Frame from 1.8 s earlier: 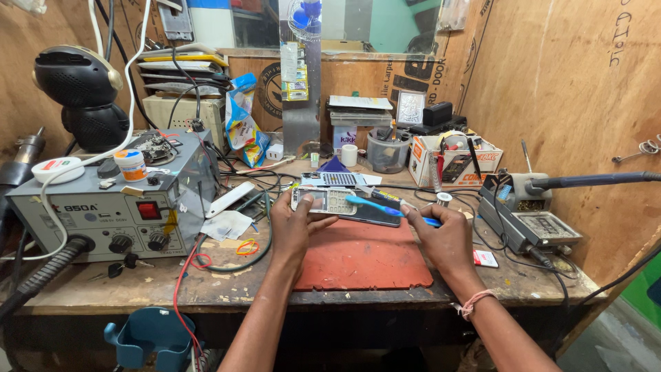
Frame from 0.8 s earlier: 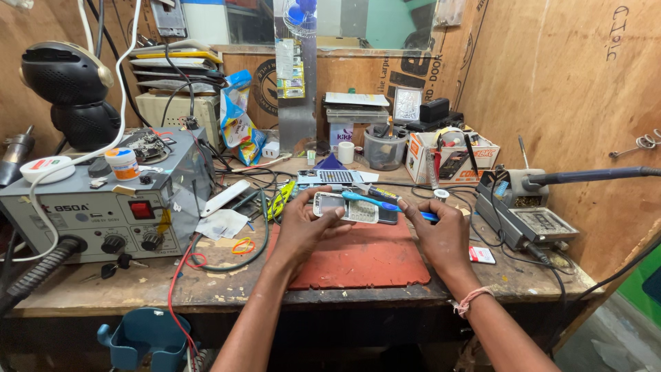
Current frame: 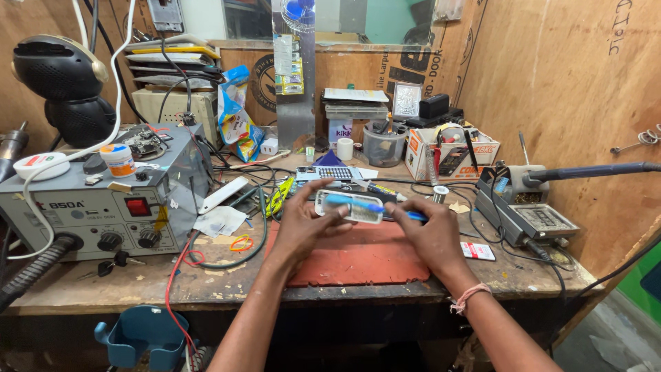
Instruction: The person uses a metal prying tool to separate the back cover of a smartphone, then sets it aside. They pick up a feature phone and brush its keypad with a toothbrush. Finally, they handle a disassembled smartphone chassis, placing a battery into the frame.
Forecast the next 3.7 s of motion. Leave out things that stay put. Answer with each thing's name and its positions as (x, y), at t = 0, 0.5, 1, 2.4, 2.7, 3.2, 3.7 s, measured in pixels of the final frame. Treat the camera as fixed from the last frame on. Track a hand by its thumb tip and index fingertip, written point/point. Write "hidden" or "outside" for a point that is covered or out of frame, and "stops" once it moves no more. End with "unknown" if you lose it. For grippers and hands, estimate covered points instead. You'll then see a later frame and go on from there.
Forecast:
white feature phone front housing with keypad: (349, 207) (345, 205) (342, 203) (334, 199) (339, 203) (337, 206) (334, 206)
blue toothbrush: (376, 208) (371, 214) (374, 214) (379, 214) (373, 216) (390, 204) (390, 204)
left hand: (343, 213)/(333, 183) (346, 216)/(333, 182) (318, 187)/(322, 177) (321, 202)/(313, 195) (323, 204)/(322, 194) (317, 202)/(320, 197) (314, 197)/(319, 195)
right hand: (389, 209)/(397, 216) (385, 214)/(393, 220) (386, 214)/(395, 218) (393, 208)/(406, 221) (387, 212)/(396, 221) (402, 203)/(415, 217) (401, 202)/(415, 216)

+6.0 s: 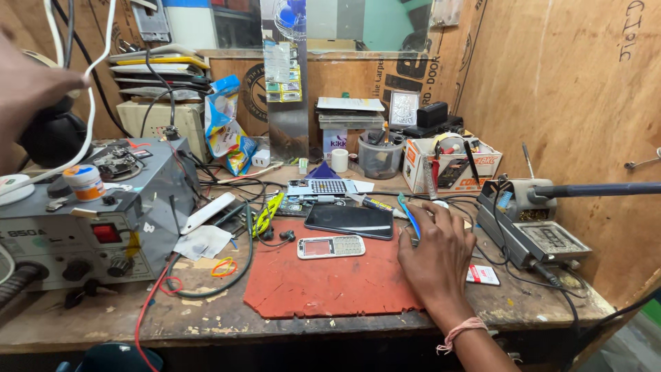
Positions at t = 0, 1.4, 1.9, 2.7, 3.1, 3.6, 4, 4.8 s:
black robot-shaped speaker: (46, 124) (122, 97) (119, 98) hidden hidden hidden (228, 140) (228, 166)
left hand: (101, 72)/(63, 32) (185, 86)/(133, 10) (180, 84)/(109, 10) (184, 52)/(166, 34) (175, 69)/(153, 32) unknown

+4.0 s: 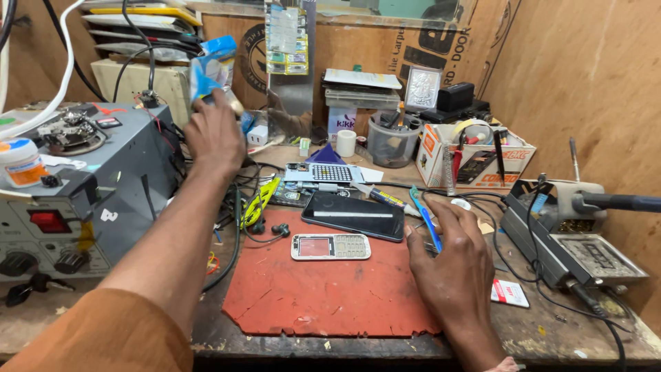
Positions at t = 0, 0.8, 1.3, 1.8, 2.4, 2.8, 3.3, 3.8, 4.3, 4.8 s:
black robot-shaped speaker: (219, 112) (213, 143) stops
disassembled smartphone chassis: hidden hidden hidden (17, 88) outside (192, 109) (329, 211) (342, 213) (355, 217) (376, 222)
white phone battery with green sticker: hidden hidden hidden (8, 85) outside (183, 112) (327, 215) (345, 218) hidden hidden
left hand: (234, 115)/(217, 77) (74, 81)/(67, 82) (91, 105)/(80, 102) (85, 82)/(72, 78) (25, 13)/(15, 10) (174, 116)/(172, 108) (316, 225)/(322, 216) (355, 240)/(343, 213) (312, 203)/(345, 226) (316, 244)/(305, 215)
right hand: (409, 230)/(432, 199) (410, 228)/(429, 198) (412, 229)/(429, 199) (410, 227)/(430, 199) (411, 227)/(428, 201) (404, 227)/(423, 204) (382, 240)/(387, 228) (364, 258)/(380, 209) (399, 237)/(375, 231) (423, 223)/(387, 252)

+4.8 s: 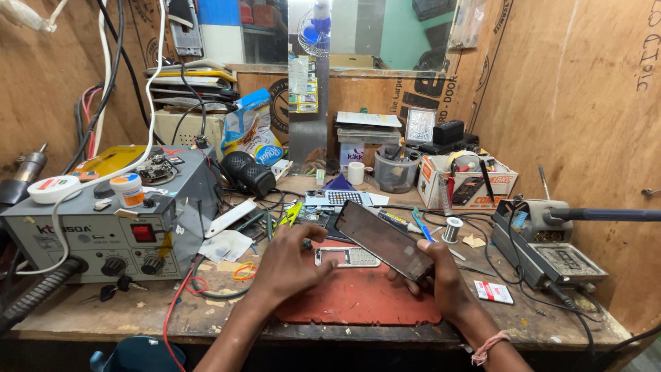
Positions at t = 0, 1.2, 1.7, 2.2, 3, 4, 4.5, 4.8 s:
white feature phone front housing with keypad: (348, 257) (313, 242) (289, 241) (248, 238) stops
disassembled smartphone chassis: (384, 241) (383, 231) (358, 266) stops
white phone battery with green sticker: hidden hidden (368, 267) (366, 271) (367, 272) (302, 231) (282, 216) (294, 219)
left hand: (331, 261)/(321, 236) (303, 257)/(291, 227) (302, 234)/(304, 224) (300, 238)/(306, 230) (344, 255)/(339, 253) (267, 211)/(277, 216) (273, 219)/(252, 204) (286, 221)/(283, 207)
right hand: (425, 241)/(396, 268) (417, 242)/(402, 256) (385, 284)/(377, 248) (386, 285)/(376, 251) (422, 246)/(401, 232) (368, 287)/(375, 255) (376, 285)/(374, 250) (378, 285)/(377, 250)

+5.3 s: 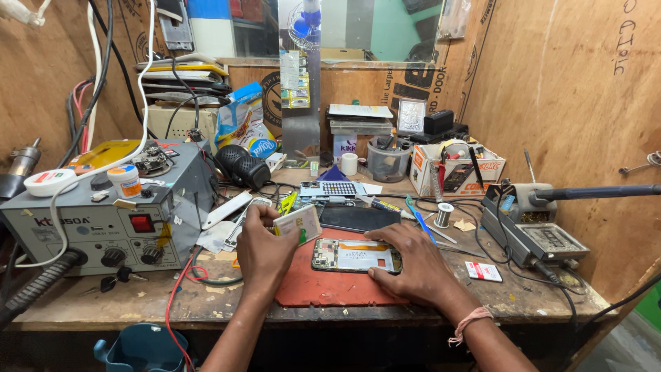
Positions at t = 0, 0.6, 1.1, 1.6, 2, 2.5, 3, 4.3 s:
disassembled smartphone chassis: (356, 256) (356, 256) (359, 256) (357, 250) (357, 246) stops
white phone battery with green sticker: (297, 226) (289, 223) (277, 227) stops
left hand: (297, 226)/(276, 219) (293, 233)/(271, 219) (338, 252)/(331, 237) (339, 269)/(332, 230) (335, 242)/(322, 224) (335, 237)/(329, 227) stops
right hand: (374, 272)/(371, 239) (400, 246)/(390, 210) (412, 230)/(400, 206) (409, 234)/(399, 212) (399, 238)/(391, 219) stops

